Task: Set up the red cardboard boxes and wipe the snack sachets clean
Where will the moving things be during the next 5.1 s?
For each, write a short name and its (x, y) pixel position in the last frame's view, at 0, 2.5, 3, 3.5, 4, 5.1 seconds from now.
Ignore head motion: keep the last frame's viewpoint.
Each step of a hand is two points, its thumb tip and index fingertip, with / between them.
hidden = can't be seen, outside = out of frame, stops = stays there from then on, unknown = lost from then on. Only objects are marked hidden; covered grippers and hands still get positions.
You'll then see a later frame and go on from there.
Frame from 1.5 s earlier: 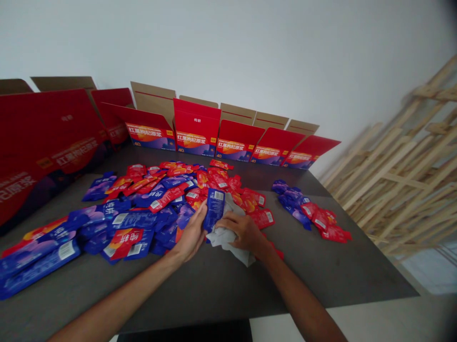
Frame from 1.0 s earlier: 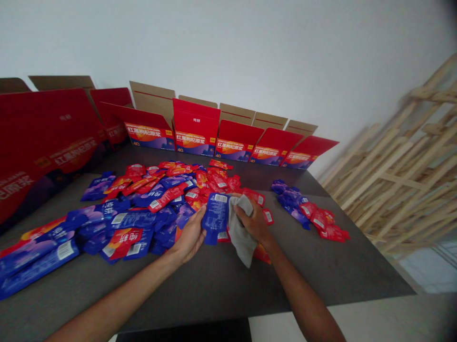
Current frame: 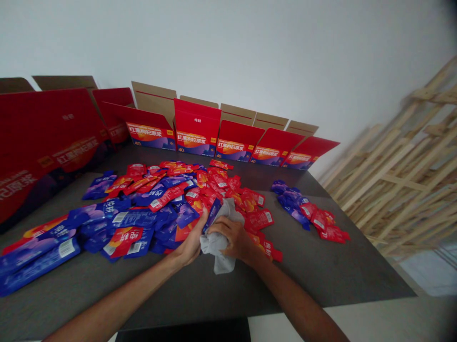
light grey wiping cloth: (220, 239) (246, 239) (275, 209) (293, 192) (246, 218) (233, 226)
blue snack sachet: (212, 216) (223, 223) (258, 194) (278, 177) stops
blue snack sachet: (148, 198) (148, 198) (148, 198) (148, 198) hidden (165, 191)
left hand: (213, 210)/(223, 219) (208, 205)/(230, 214) (204, 201)/(224, 206) (208, 203)/(222, 210) (167, 191)/(158, 184) (175, 197)/(176, 195)
right hand: (214, 244)/(207, 236) (240, 207)/(248, 214) unknown

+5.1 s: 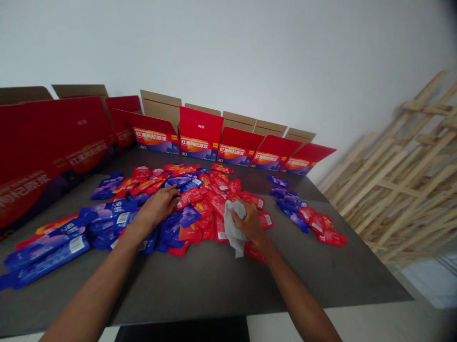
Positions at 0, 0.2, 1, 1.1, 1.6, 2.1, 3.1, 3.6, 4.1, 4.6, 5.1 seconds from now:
light grey wiping cloth: (234, 227) (234, 228) (228, 252) (224, 253) (237, 223) (225, 216) (221, 226) (218, 225) (233, 223) (224, 226) (226, 229)
blue snack sachet: (170, 193) (180, 182) (209, 204) (211, 204) (210, 213) (210, 207) hidden hidden (219, 222) (209, 212) (217, 218)
left hand: (179, 198)/(180, 197) (172, 185)/(175, 185) (200, 208)/(212, 203) (205, 212)/(213, 206) (206, 209)/(223, 213) (204, 209)/(223, 215) unknown
right hand: (231, 209)/(230, 207) (231, 213)/(230, 207) (221, 217)/(222, 220) (217, 221)/(216, 213) (256, 208)/(256, 202) (224, 236)/(207, 230) (229, 230)/(214, 220) (223, 236)/(206, 229) (239, 212)/(235, 202) (229, 229)/(220, 219) (232, 226)/(220, 213)

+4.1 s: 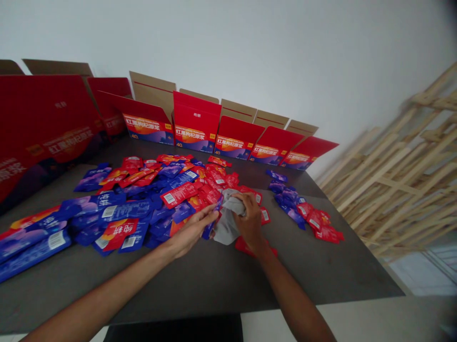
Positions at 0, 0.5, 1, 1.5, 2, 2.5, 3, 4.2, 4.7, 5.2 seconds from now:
light grey wiping cloth: (228, 219) (218, 221) (221, 225) (214, 225) (215, 226) (221, 223) (224, 227) hidden hidden (306, 218)
blue snack sachet: (212, 219) (203, 208) (211, 215) (204, 202) (203, 203) (209, 213) (209, 214) hidden (290, 202) (290, 202)
left hand: (220, 214)/(220, 210) (200, 197)/(214, 199) (208, 207)/(221, 204) (202, 200)/(219, 202) (199, 197)/(215, 197) (204, 204)/(216, 202) (203, 203)/(214, 199) (208, 207)/(220, 202) (208, 207)/(221, 204) (211, 212)/(220, 212)
right hand: (235, 207)/(231, 197) (224, 225)/(215, 215) (228, 222)/(215, 208) (221, 230)/(204, 219) (221, 230)/(204, 220) (225, 223)/(214, 209) (223, 214)/(223, 199) unknown

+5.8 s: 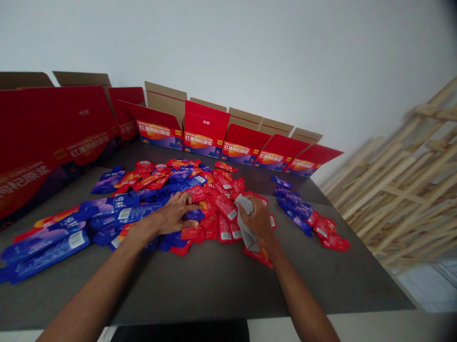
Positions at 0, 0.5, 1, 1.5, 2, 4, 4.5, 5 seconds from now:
light grey wiping cloth: (246, 223) (245, 224) (233, 226) (233, 233) (232, 236) (222, 235) (234, 231) (222, 237)
blue snack sachet: (193, 216) (192, 209) (200, 188) (228, 211) (221, 223) hidden (219, 230) (216, 223)
left hand: (197, 223)/(203, 211) (198, 214)/(205, 204) (193, 187)/(199, 184) (215, 209)/(219, 215) (219, 221)/(221, 223) unknown
right hand: (239, 205)/(241, 200) (237, 209)/(239, 202) (235, 219)/(236, 210) (232, 223)/(228, 213) (236, 227)/(220, 216) (225, 237)/(209, 227) (238, 225)/(227, 210) (228, 237)/(212, 226)

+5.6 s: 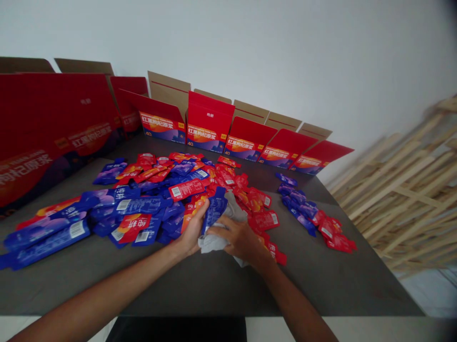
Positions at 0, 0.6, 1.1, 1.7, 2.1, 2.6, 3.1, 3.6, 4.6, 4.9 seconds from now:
light grey wiping cloth: (221, 231) (227, 230) (240, 225) (242, 226) (239, 226) (228, 230) stops
left hand: (212, 202)/(227, 207) (209, 204)/(225, 205) (209, 203)/(219, 204) (217, 208)/(234, 208) (221, 208)/(226, 206) (217, 202)/(226, 207) (216, 202)/(223, 203) (218, 203)/(225, 205) (212, 197)/(221, 200) (218, 204)/(226, 212)
right hand: (224, 238)/(207, 230) (231, 231)/(216, 220) (247, 209)/(247, 204) (254, 205)/(255, 202) (243, 218)/(242, 209) (232, 230)/(217, 218) (226, 235)/(210, 225) (232, 226)/(220, 212) (224, 237)/(208, 226) (231, 225)/(225, 210)

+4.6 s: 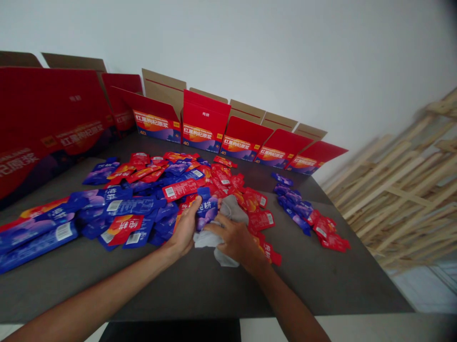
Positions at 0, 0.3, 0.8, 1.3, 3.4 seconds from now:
light grey wiping cloth: (221, 234) (224, 233) (220, 235) (220, 234) (322, 235)
blue snack sachet: (206, 209) (210, 220) (210, 208) (205, 205) hidden
left hand: (206, 197)/(216, 201) (213, 205)/(220, 213) (209, 201)/(218, 206) (200, 193)/(211, 196) (213, 213)/(211, 221)
right hand: (219, 238)/(202, 227) (226, 225)/(220, 210) (223, 232)/(208, 220) (216, 234)/(207, 218) (301, 201)/(306, 207)

